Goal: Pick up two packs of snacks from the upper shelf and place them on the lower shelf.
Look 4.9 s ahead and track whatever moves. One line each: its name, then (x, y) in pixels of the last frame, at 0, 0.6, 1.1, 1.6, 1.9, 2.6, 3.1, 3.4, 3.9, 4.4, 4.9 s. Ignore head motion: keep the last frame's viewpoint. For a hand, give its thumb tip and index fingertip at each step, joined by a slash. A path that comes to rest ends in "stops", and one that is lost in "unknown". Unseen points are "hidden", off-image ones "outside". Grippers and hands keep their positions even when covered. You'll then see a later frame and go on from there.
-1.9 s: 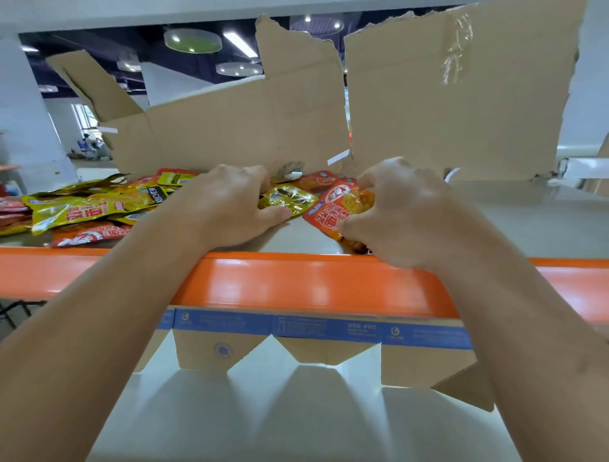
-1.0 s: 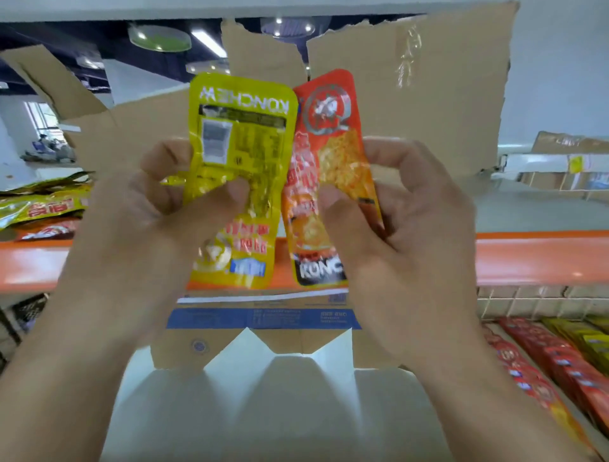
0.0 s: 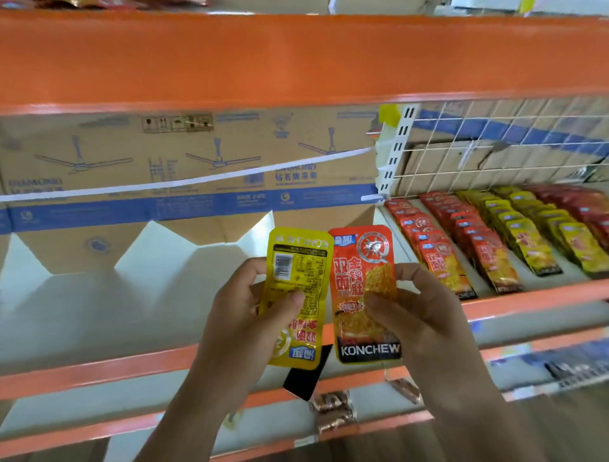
yellow snack packet: (297, 297) (479, 284) (583, 276) (582, 240) (563, 221) (553, 223) (602, 212) outside outside outside outside
red snack packet: (364, 294) (553, 293) outside outside outside (594, 239) outside outside outside outside outside
left hand: (306, 297)/(304, 273) (480, 279)/(466, 249) (574, 283)/(589, 266) (582, 245)/(579, 230) (561, 227)/(559, 212) (552, 224)/(543, 215) (596, 214)/(595, 205) outside outside outside/(608, 200) (605, 200)/(600, 198)
right hand: (364, 299)/(367, 285) (544, 302)/(553, 285) outside outside (607, 239)/(603, 226) (584, 245)/(583, 235) outside outside outside outside/(606, 203) outside/(608, 202)

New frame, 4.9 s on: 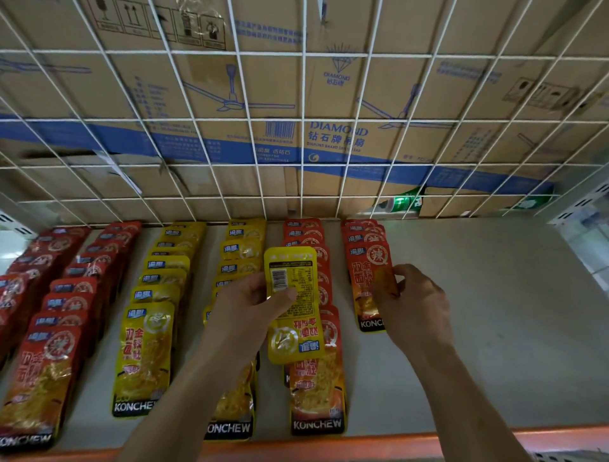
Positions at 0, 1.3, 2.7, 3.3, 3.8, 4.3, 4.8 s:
yellow snack packet: (293, 304) (282, 308) (121, 369) (126, 386) (131, 378) stops
left hand: (293, 289)/(301, 279) (282, 291)/(290, 281) (112, 355)/(103, 334) (121, 355)/(122, 326) (113, 346)/(112, 320) (282, 299)/(284, 273) (328, 285)/(321, 274)
right hand: (377, 273)/(389, 267) (357, 269)/(401, 245) (144, 369)/(131, 363) (131, 389)/(130, 380) (157, 369)/(154, 354) (346, 316)/(350, 293) (377, 278)/(376, 260)

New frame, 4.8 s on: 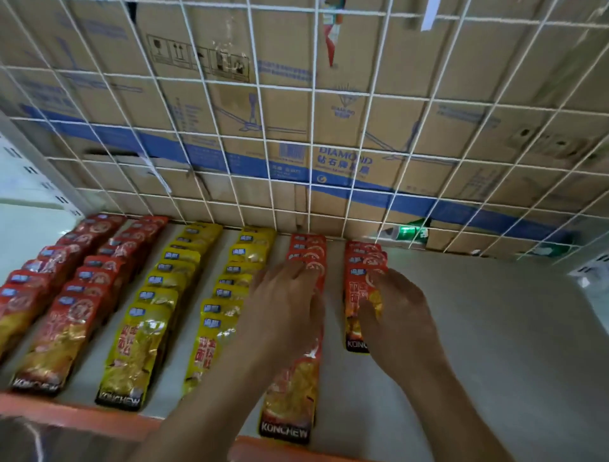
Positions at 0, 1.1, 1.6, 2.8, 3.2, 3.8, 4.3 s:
left hand: (313, 297)/(311, 286) outside unknown
right hand: (363, 299)/(368, 282) outside unknown

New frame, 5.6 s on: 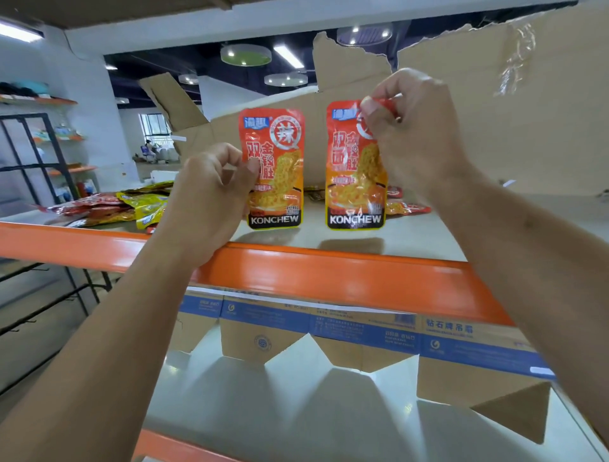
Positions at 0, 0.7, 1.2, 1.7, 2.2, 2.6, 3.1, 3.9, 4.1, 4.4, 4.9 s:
red snack packet: (274, 169) (283, 174) (334, 153) (538, 387) outside outside outside outside outside outside outside
red snack packet: (357, 165) (345, 180) (420, 169) outside outside outside outside outside outside outside outside
left hand: (258, 153)/(256, 173) (289, 170)/(299, 177) (334, 159)/(344, 143) (504, 387)/(479, 345) outside outside outside outside outside outside outside
right hand: (359, 98)/(369, 106) (329, 185)/(317, 179) (409, 163)/(397, 143) (588, 379)/(571, 362) outside outside outside outside outside outside outside

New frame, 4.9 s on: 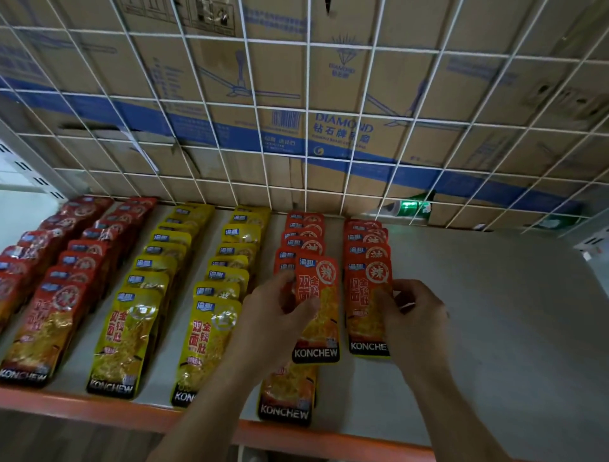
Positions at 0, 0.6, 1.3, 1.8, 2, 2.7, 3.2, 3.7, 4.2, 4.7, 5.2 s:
red snack packet: (317, 308) (318, 306) (374, 321) (376, 323) (376, 322) (372, 324) (372, 324) hidden hidden hidden hidden
red snack packet: (368, 307) (368, 306) (370, 265) (370, 265) (370, 265) (370, 265) hidden hidden hidden hidden hidden
left hand: (318, 295)/(316, 278) (321, 293)/(317, 275) (371, 296)/(359, 294) (368, 302)/(352, 297) (365, 301)/(350, 294) (327, 280)/(316, 238) (119, 365)/(117, 291) outside unknown
right hand: (379, 287)/(383, 282) (379, 284)/(393, 276) (389, 304)/(390, 288) (392, 304)/(389, 290) (392, 303)/(388, 288) (377, 292)/(387, 250) (189, 336)/(205, 269) outside outside outside unknown

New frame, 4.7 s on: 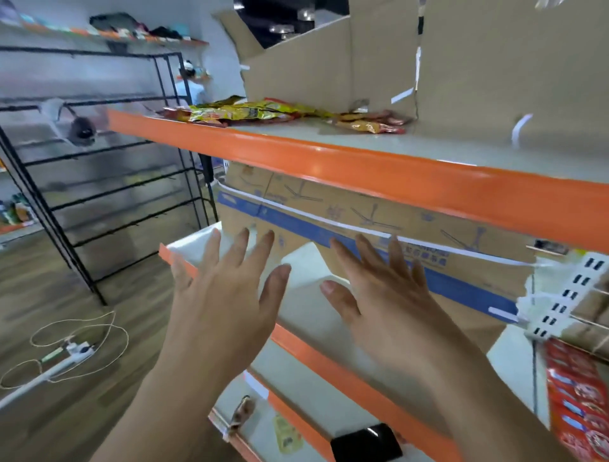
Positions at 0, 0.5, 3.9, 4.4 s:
yellow snack packet: hidden hidden (296, 80) (303, 168)
red snack packet: hidden (273, 94) (270, 101) (262, 176)
left hand: (285, 266)/(270, 240) (207, 145)/(217, 124) (299, 51)/(310, 67) (299, 153)/(310, 160)
right hand: (325, 278)/(331, 229) (206, 168)/(224, 133) (324, 113)/(323, 106) (321, 191)/(314, 187)

